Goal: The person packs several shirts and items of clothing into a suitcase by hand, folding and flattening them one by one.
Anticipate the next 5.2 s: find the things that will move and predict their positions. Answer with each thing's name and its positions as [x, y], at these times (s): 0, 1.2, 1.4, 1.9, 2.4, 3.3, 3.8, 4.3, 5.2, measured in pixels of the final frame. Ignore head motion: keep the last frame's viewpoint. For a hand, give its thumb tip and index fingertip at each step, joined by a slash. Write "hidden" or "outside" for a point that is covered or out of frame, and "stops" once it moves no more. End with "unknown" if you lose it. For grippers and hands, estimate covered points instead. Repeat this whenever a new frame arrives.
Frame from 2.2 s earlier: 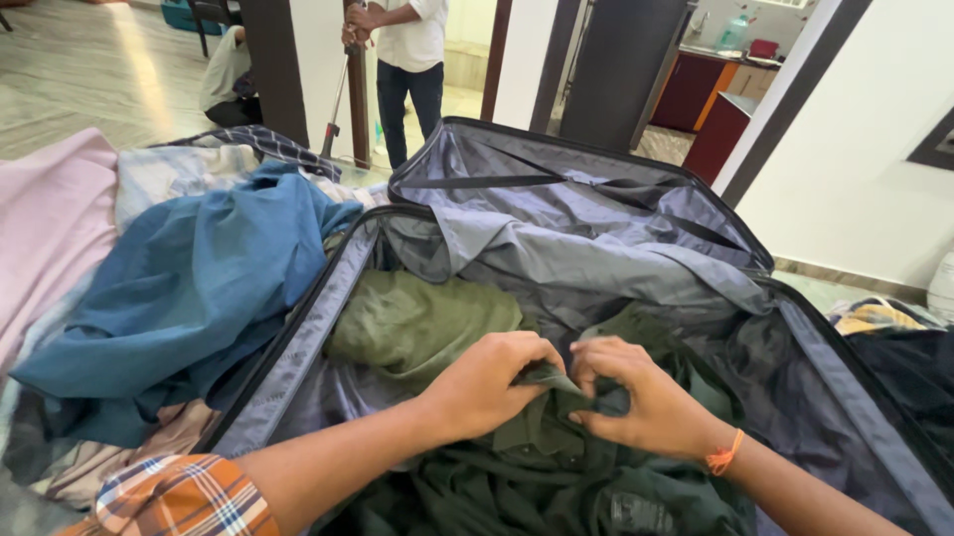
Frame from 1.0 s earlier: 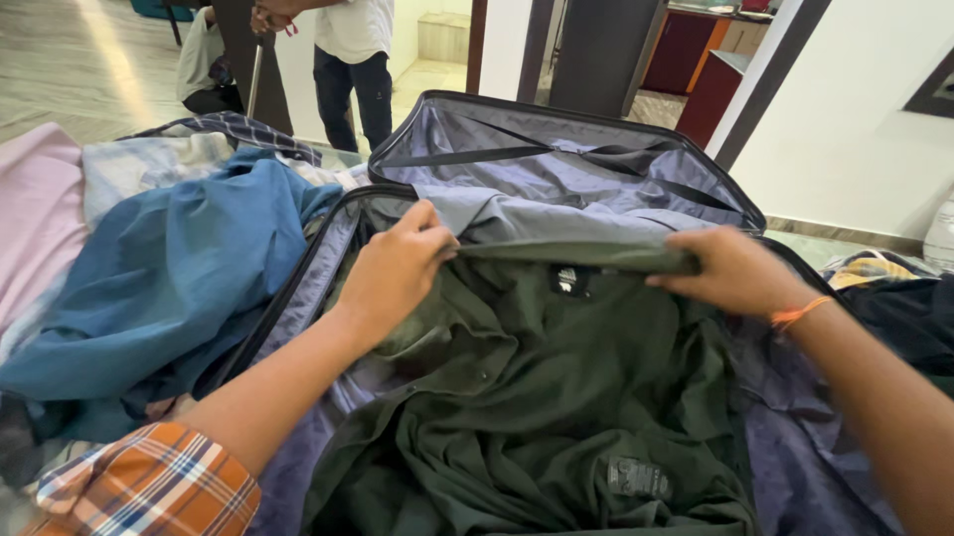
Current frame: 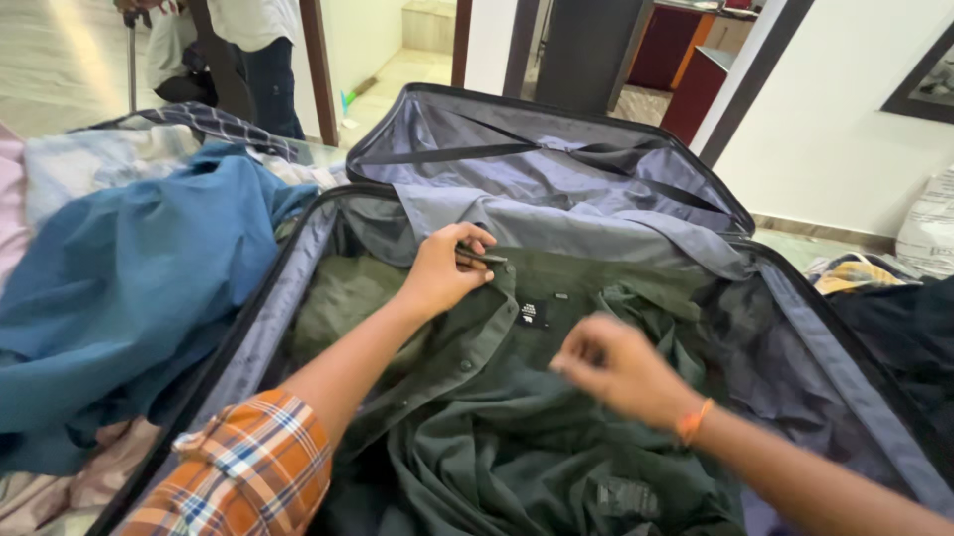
dark green button-up shirt: [529, 417] [633, 412] [627, 404] [582, 407] [574, 387] [593, 400] [601, 396] [599, 388] [609, 398]
left hand: [483, 274]/[487, 245] [489, 332]/[483, 322] [487, 343]/[499, 335] [479, 309]/[501, 299] [489, 255]/[491, 267] [470, 301]/[475, 297] [464, 299]/[466, 291] [473, 298]/[474, 295] [478, 333]/[479, 326]
right hand: [551, 366]/[562, 355] [653, 333]/[654, 319] [642, 298]/[664, 282] [524, 292]/[522, 283] [535, 293]/[530, 271] [409, 435]/[402, 417] [480, 325]/[477, 306] [483, 357]/[485, 341] [496, 343]/[499, 335]

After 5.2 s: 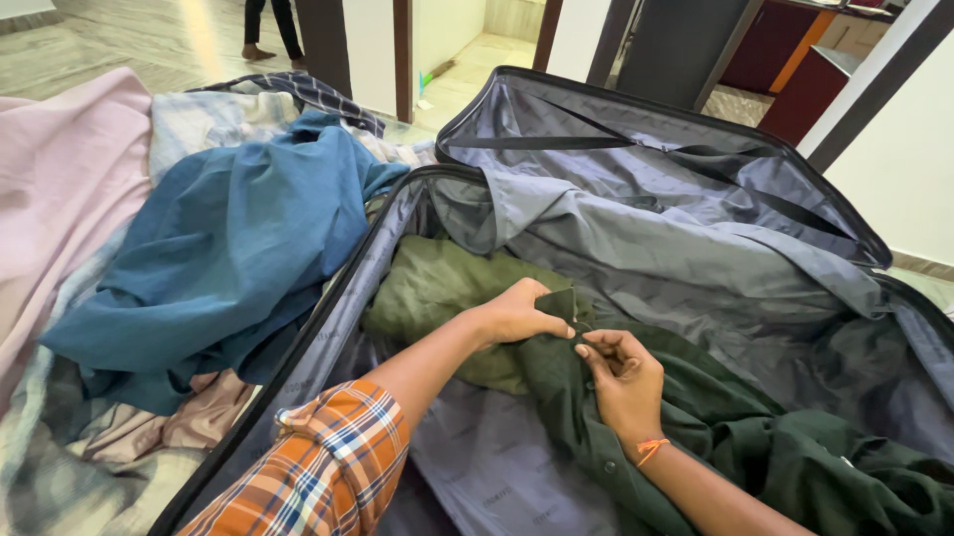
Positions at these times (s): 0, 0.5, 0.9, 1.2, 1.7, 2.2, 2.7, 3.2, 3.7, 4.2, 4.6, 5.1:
left hand: [567, 336]/[567, 328] [568, 337]/[565, 337] [569, 337]/[567, 336] [567, 340]/[569, 337] [570, 342]/[569, 330] [564, 357]/[567, 338] [567, 350]/[569, 336] [568, 354]/[571, 338] [568, 347]/[573, 335] [560, 345]/[558, 337] [568, 348]/[567, 327] [576, 329]/[572, 325]

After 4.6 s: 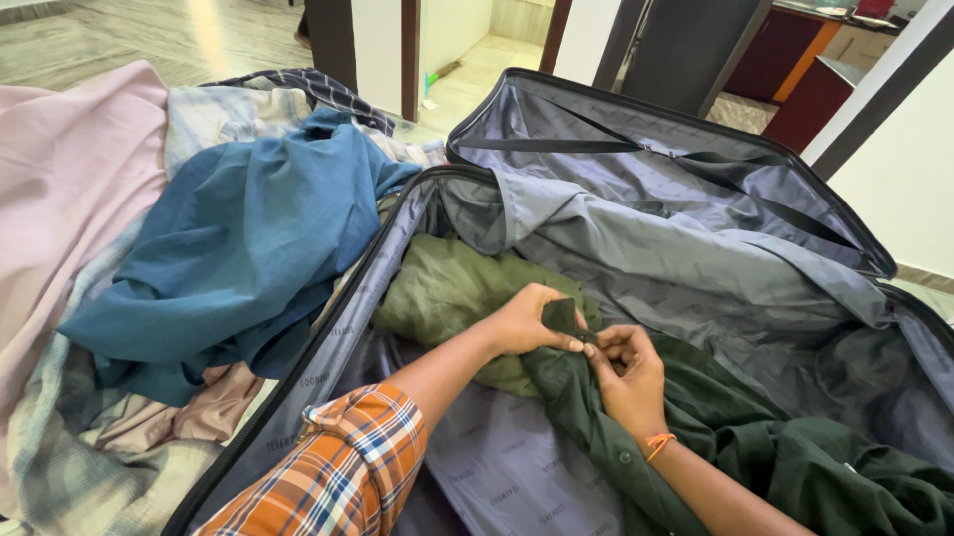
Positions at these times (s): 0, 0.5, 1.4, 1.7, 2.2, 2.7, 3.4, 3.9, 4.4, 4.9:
left hand: [575, 350]/[574, 330] [583, 331]/[579, 328] [582, 327]/[579, 327] [589, 331]/[578, 332] [583, 326]/[579, 318] [582, 317]/[577, 322] [582, 324]/[580, 323] [586, 329]/[582, 328] [582, 345]/[587, 338] [578, 356]/[584, 348]
right hand: [589, 348]/[600, 340] [584, 350]/[587, 342] [582, 353]/[587, 344] [575, 359]/[583, 349] [563, 375]/[571, 369] [575, 360]/[581, 355] [587, 348]/[587, 339] [587, 349]/[591, 339] [584, 350]/[597, 340] [588, 355]/[593, 357]

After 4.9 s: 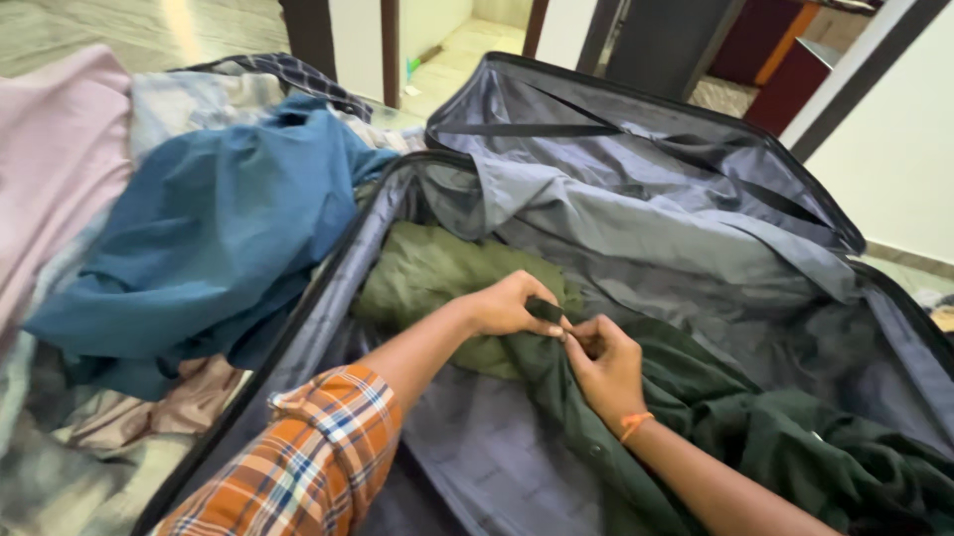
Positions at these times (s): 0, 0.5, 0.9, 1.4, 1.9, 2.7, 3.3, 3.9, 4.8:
dark green button-up shirt: [698, 420] [699, 423] [694, 418] [694, 418] [693, 421] [695, 416] [702, 432] [665, 470] [649, 450]
left hand: [557, 337]/[563, 329] [564, 308]/[543, 333] [550, 330]/[555, 318] [547, 344]/[557, 331] [550, 336]/[560, 325] [558, 333]/[553, 333] [545, 352]/[542, 329] [420, 381]/[450, 359] [489, 324]/[475, 336]
right hand: [567, 336]/[572, 338] [566, 343]/[572, 340] [564, 343]/[571, 339] [563, 345]/[567, 337] [568, 343]/[570, 335] [569, 342]/[573, 339] [562, 339]/[574, 325] [575, 423]/[542, 371] [502, 391]/[505, 359]

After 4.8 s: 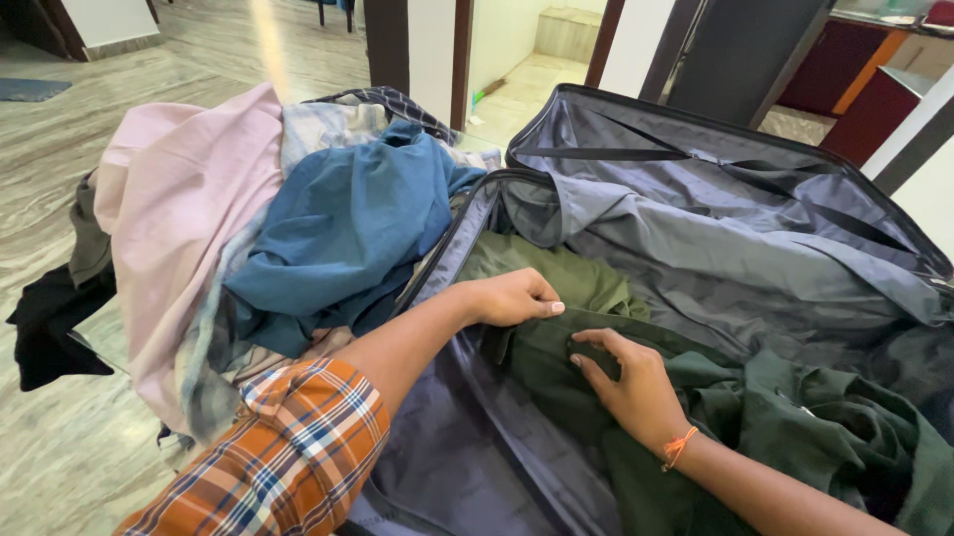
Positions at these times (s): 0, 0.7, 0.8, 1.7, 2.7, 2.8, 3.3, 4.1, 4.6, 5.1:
left hand: [562, 312]/[548, 324] [543, 335]/[549, 328] [545, 334]/[548, 327] [572, 300]/[562, 311] [564, 329]/[568, 322] [563, 331]/[566, 322] [573, 345]/[583, 327] [572, 325]/[582, 320] [575, 317]/[581, 314] [579, 319]/[586, 316]
right hand: [576, 362]/[579, 337] [552, 362]/[561, 352] [555, 358]/[561, 350] [568, 348]/[563, 334] [573, 337]/[578, 335] [574, 337]/[581, 337] [578, 340]/[589, 341] [577, 332]/[588, 325] [589, 325]/[592, 324] [596, 330]/[599, 330]

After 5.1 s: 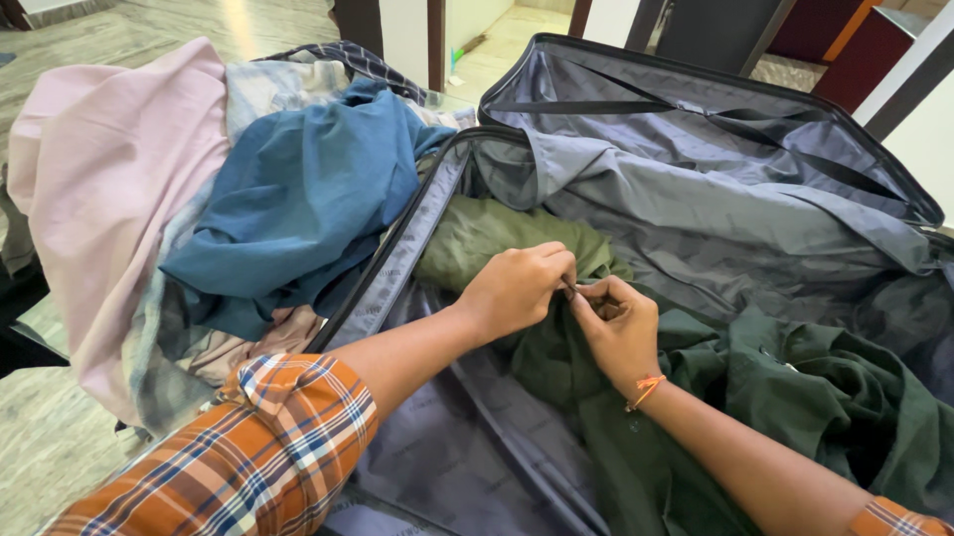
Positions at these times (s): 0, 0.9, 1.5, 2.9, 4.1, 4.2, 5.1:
dark green button-up shirt: [704, 395] [695, 388] [695, 388] [693, 424] [692, 423] [692, 397] [682, 399]
left hand: [554, 285]/[562, 281] [542, 306]/[549, 298] [539, 310]/[548, 301] [468, 314]/[488, 295] [530, 315]/[537, 283] [522, 310]/[533, 286] [538, 303]/[537, 295]
right hand: [574, 296]/[578, 295] [553, 314]/[565, 311] [552, 315]/[564, 313] [614, 378]/[579, 331] [571, 343]/[569, 326] [542, 349]/[543, 333] [548, 365]/[548, 355]

